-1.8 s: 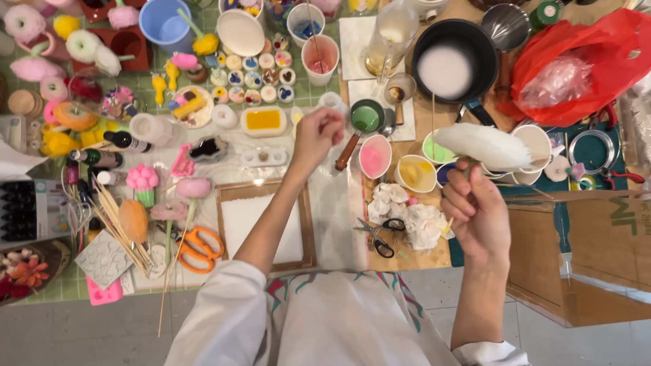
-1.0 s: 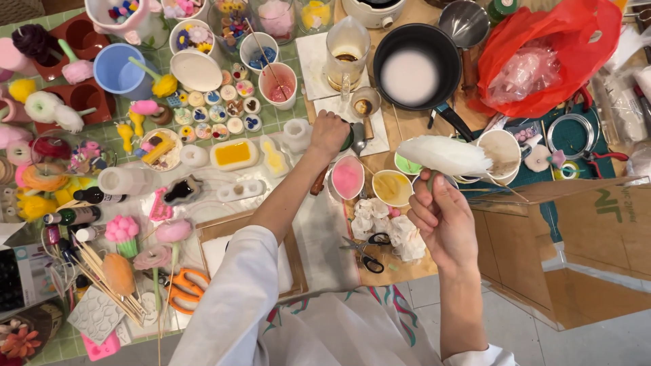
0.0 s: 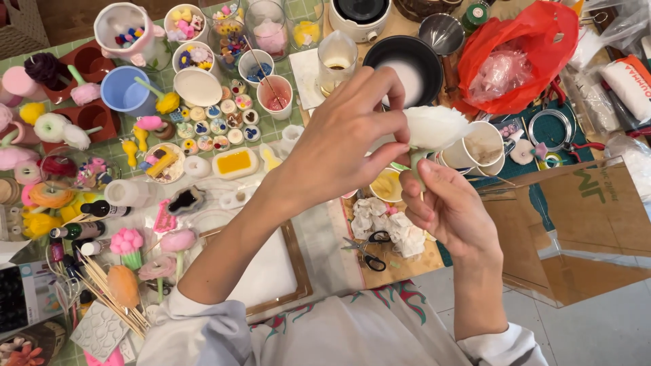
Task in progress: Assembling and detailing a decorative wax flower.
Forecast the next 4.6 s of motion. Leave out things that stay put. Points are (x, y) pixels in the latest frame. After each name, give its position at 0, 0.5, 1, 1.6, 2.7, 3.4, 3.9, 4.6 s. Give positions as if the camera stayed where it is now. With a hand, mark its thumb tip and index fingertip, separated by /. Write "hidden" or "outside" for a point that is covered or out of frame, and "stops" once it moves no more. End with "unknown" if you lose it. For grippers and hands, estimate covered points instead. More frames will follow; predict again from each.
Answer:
white wax flower with green stem: (432, 130) (424, 132) (424, 132) (417, 134) (403, 141) (402, 150) (398, 155) (403, 158)
left hand: (405, 154)/(393, 141) (393, 162)/(396, 153) (385, 170)/(389, 147) (387, 164)/(380, 154) (390, 165)/(366, 142) (367, 186)/(388, 172) (363, 189)/(390, 178) (354, 202)/(384, 180)
right hand: (433, 159)/(400, 162) (417, 170)/(397, 187) (416, 170)/(397, 180) (412, 170)/(392, 175) (412, 178)/(379, 170) (404, 189)/(368, 177) (402, 194)/(365, 177) (418, 184)/(367, 179)

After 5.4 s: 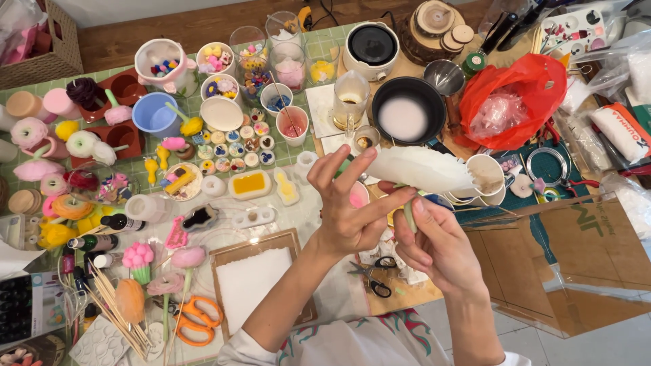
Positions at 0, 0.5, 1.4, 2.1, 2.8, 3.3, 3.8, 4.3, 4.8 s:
white wax flower with green stem: (419, 172) (416, 166) (416, 168) (413, 166) (469, 174) (473, 178) (459, 171) (453, 166) (450, 162)
left hand: (381, 205)/(409, 193) (374, 206)/(399, 186) (369, 211)/(389, 186) (374, 218)/(378, 182) (346, 281)/(354, 273) (329, 245)/(330, 245) (329, 166)/(335, 160) (337, 168)/(337, 174) (331, 162)/(334, 164)
right hand: (423, 201)/(384, 192) (422, 196)/(383, 182) (410, 192)/(381, 184) (397, 189)/(388, 181) (462, 195)/(446, 193) (465, 200)/(448, 191) (453, 192)/(436, 183) (449, 187)/(431, 179) (449, 183)/(430, 176)

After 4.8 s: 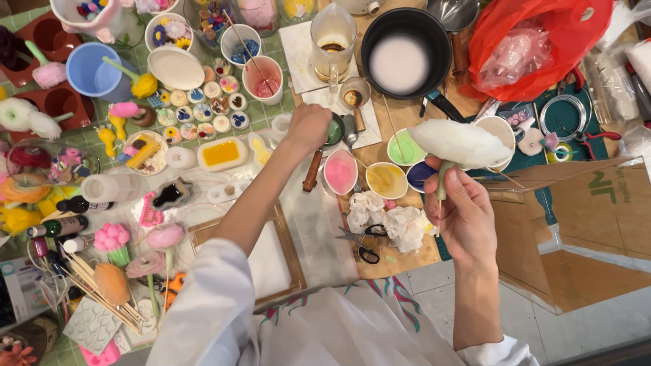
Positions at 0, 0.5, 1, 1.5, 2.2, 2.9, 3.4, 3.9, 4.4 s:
white wax flower with green stem: (459, 145) (435, 147) (434, 163) (429, 157) (430, 162) (433, 166) (417, 162) (410, 172) (410, 170)
left hand: (318, 126)/(321, 129) (391, 190)/(387, 184) (392, 197)/(391, 182) (387, 195)/(384, 188) (388, 187)/(388, 176) (392, 191)/(389, 184) (367, 218)/(401, 207) (363, 216)/(397, 201) (347, 215)/(389, 205)
right hand: (455, 172)/(432, 161) (436, 185)/(405, 182) (416, 188)/(398, 213) (405, 186)/(394, 201) (406, 186)/(389, 207) (404, 193)/(387, 209) (423, 189)/(402, 215) (409, 206)/(389, 226) (403, 204)/(375, 209)

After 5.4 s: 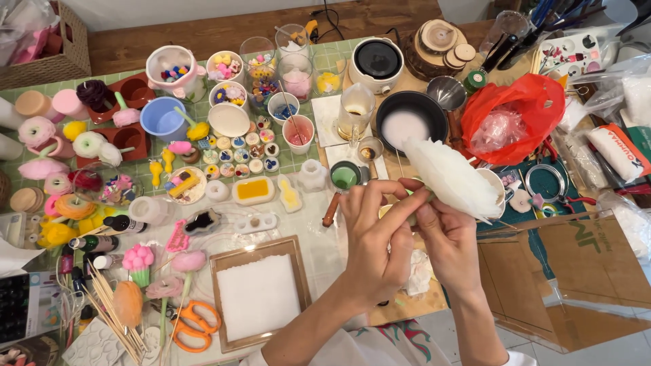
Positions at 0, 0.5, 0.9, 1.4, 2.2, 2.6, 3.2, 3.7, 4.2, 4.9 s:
white wax flower with green stem: (452, 180) (442, 178) (453, 157) (488, 149) (577, 128) (478, 84) (425, 103) (421, 112) (416, 111) (422, 114)
left hand: (404, 225)/(425, 191) (411, 233)/(422, 204) (405, 212)/(419, 179) (390, 193)/(393, 174) (493, 225)/(500, 209) (445, 167)/(443, 141) (408, 135)/(386, 136) (399, 140)/(381, 141) (398, 144)/(369, 128) (403, 152)/(386, 121)
right hand: (420, 203)/(405, 184) (417, 205)/(415, 184) (428, 183)/(416, 157) (453, 178)/(431, 155) (548, 206)/(476, 160) (483, 115)/(446, 121) (433, 127)/(413, 133) (428, 135)/(402, 146) (423, 140)/(399, 143) (423, 145)/(401, 141)

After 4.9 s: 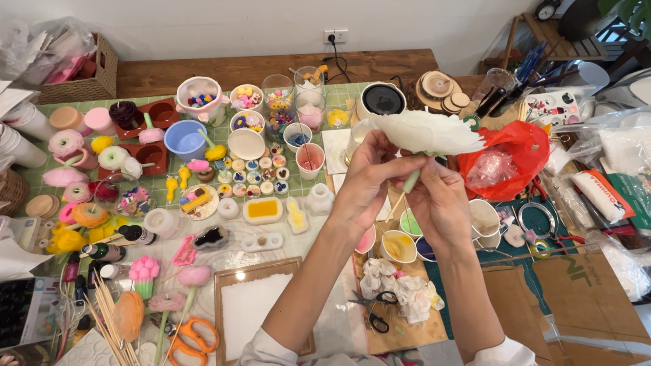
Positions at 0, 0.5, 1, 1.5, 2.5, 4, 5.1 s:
white wax flower with green stem: (428, 134) (434, 140) (396, 122) (358, 147) (333, 288) (332, 271) (332, 271)
left hand: (413, 162)/(398, 138) (400, 174)/(390, 151) (315, 125)/(358, 107) (329, 148)/(352, 141) (312, 262)/(321, 274) (111, 223)/(114, 218) (118, 225)/(121, 224)
right hand: (429, 161)/(410, 157) (426, 164)/(414, 153) (400, 149)/(409, 144) (374, 168)/(385, 150) (337, 311)/(333, 299) (271, 305)/(269, 300) (386, 310)/(391, 297)

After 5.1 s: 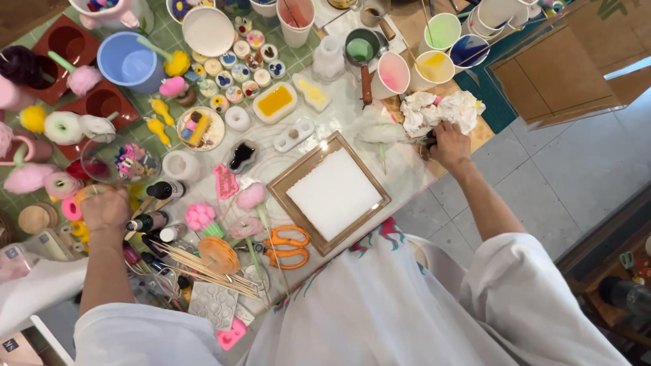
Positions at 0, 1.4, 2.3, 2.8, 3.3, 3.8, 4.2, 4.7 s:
black-handled scissors: (429, 143) (269, 225) (282, 213) (268, 224) (272, 211) (253, 156) (141, 120) (134, 77)
pale green wax leaf piece: hidden (173, 222) (193, 225) (185, 209) (100, 217) hidden hidden hidden
clear glass of colorful wax pieces: (124, 161) (124, 161) (124, 161) (124, 161) (124, 161) (124, 161) (114, 146) (108, 114)
left hand: (118, 197)/(119, 194) (163, 234)/(159, 229) (178, 223)/(171, 213) (175, 219)/(168, 215) (88, 233)/(76, 233) (74, 167)/(72, 174) (93, 158)/(80, 150) (59, 159)/(59, 152)
right hand: (435, 147)/(435, 133) (259, 256)/(267, 245) (274, 240)/(287, 226) (259, 249)/(272, 240) (261, 237)/(272, 231) (238, 183)/(250, 176) (126, 139)/(140, 129) (124, 97)/(125, 90)

